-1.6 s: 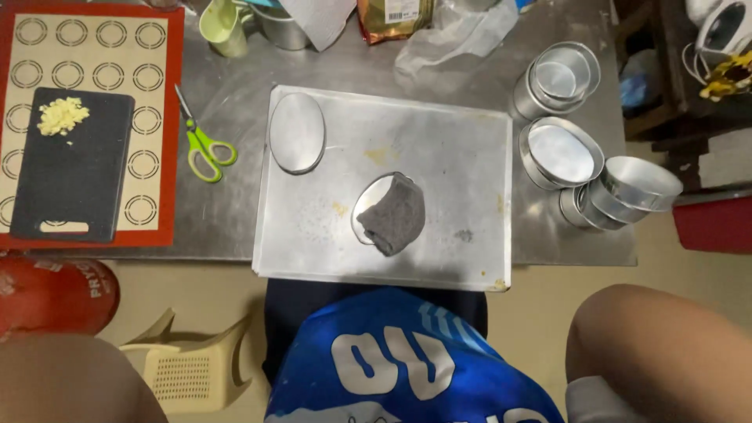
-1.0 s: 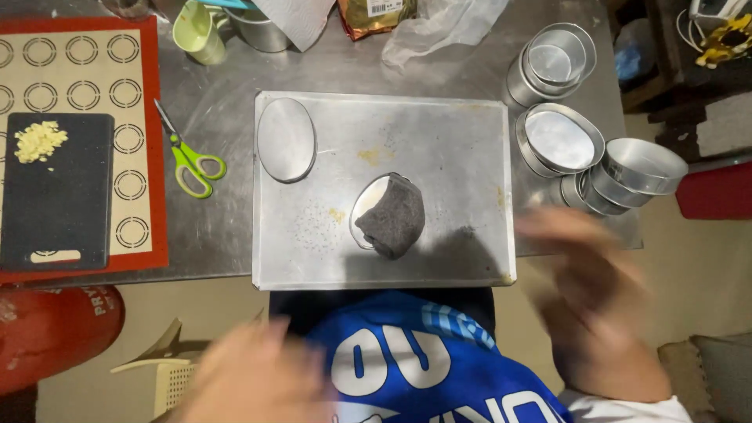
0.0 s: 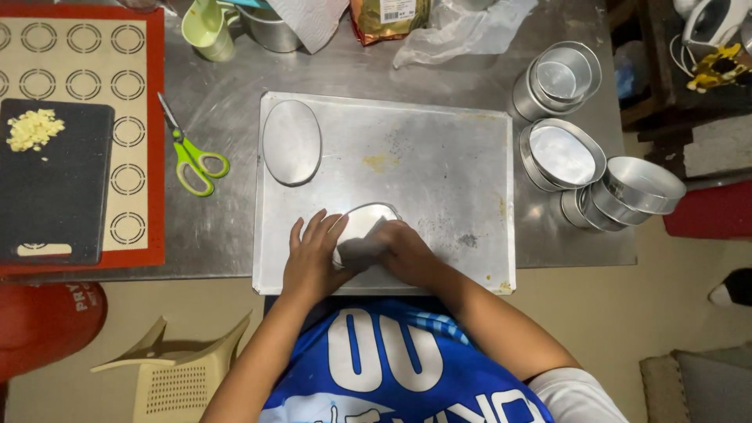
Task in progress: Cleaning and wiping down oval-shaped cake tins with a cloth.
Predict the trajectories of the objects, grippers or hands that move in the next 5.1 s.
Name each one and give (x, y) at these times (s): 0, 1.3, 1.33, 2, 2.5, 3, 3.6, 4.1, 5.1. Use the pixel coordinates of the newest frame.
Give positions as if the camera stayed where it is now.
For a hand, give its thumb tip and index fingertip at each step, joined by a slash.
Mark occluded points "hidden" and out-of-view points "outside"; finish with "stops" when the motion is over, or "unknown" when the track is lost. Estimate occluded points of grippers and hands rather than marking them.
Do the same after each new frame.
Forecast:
oval aluminium cake tin: (365, 230) (336, 222) (336, 221) (342, 218) (369, 229) (368, 255) (341, 227) (373, 293) (366, 284)
dark grey cloth: (365, 247) (355, 244) (354, 244) (435, 199) (445, 209) (378, 240) (384, 250) (399, 273) (416, 308)
left hand: (356, 271)/(340, 217) (336, 265)/(324, 221) (338, 265)/(324, 215) (340, 257)/(329, 243) (346, 245)/(359, 247) (375, 276)/(394, 271) (384, 282)/(378, 240) (371, 326)/(371, 313) (352, 284)/(353, 263)
right hand: (382, 252)/(371, 239) (375, 246)/(353, 237) (374, 247)/(352, 237) (471, 175)/(444, 179) (462, 224)/(440, 205) (378, 307)/(371, 256) (400, 293)/(377, 254) (409, 304)/(395, 245) (414, 319)/(391, 276)

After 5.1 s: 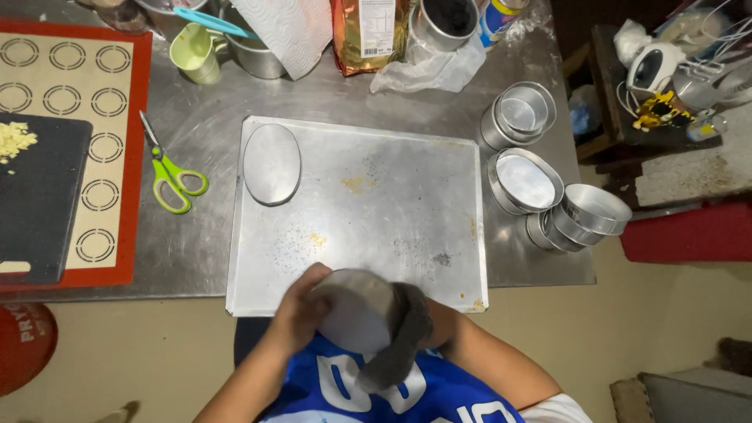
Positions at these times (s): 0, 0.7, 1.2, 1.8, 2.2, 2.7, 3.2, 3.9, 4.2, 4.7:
oval aluminium cake tin: (354, 310) (364, 303) (371, 290) (415, 310) (371, 302) (345, 283) (375, 291) (353, 267) (349, 276) (370, 303)
dark grey cloth: (402, 334) (410, 263) (363, 338) (442, 267) (394, 303) (400, 297) (402, 272) (381, 266) (363, 302) (401, 282)
left hand: (339, 311)/(341, 290) (359, 330)/(357, 309) (369, 332)/(380, 303) (391, 366)/(402, 342) (374, 327)/(373, 295) (313, 295)/(314, 261) (375, 339)/(381, 304) (362, 325)/(367, 281) (351, 337)/(364, 295) (360, 352)/(372, 308)
right hand: (399, 346)/(376, 304) (421, 274)/(411, 260) (367, 348)/(355, 310) (410, 265)/(396, 250) (380, 291)/(377, 285) (404, 276)/(385, 267) (406, 262)/(411, 236) (366, 318)/(377, 245) (357, 345)/(355, 299) (390, 303)/(392, 250)

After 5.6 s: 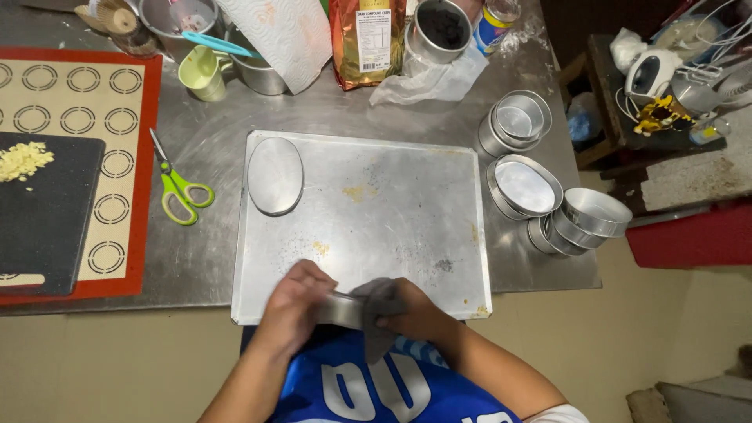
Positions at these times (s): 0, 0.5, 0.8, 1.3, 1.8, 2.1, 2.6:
oval aluminium cake tin: (349, 309) (386, 318) (368, 307) (356, 254) (337, 254) (355, 275) (357, 284)
dark grey cloth: (381, 311) (421, 269) (384, 283) (353, 327) (397, 315) (377, 273) (371, 283)
left hand: (325, 286)/(323, 277) (356, 351)/(368, 331) (365, 356)/(378, 340) (355, 319)/(363, 294) (352, 301)/(355, 284) (362, 302)/(373, 296) (359, 309)/(375, 299)
right hand: (377, 324)/(362, 305) (425, 270)/(414, 249) (387, 331)/(389, 250) (364, 319)/(356, 307) (426, 308)/(413, 287) (388, 276)/(387, 251) (368, 320)/(360, 280)

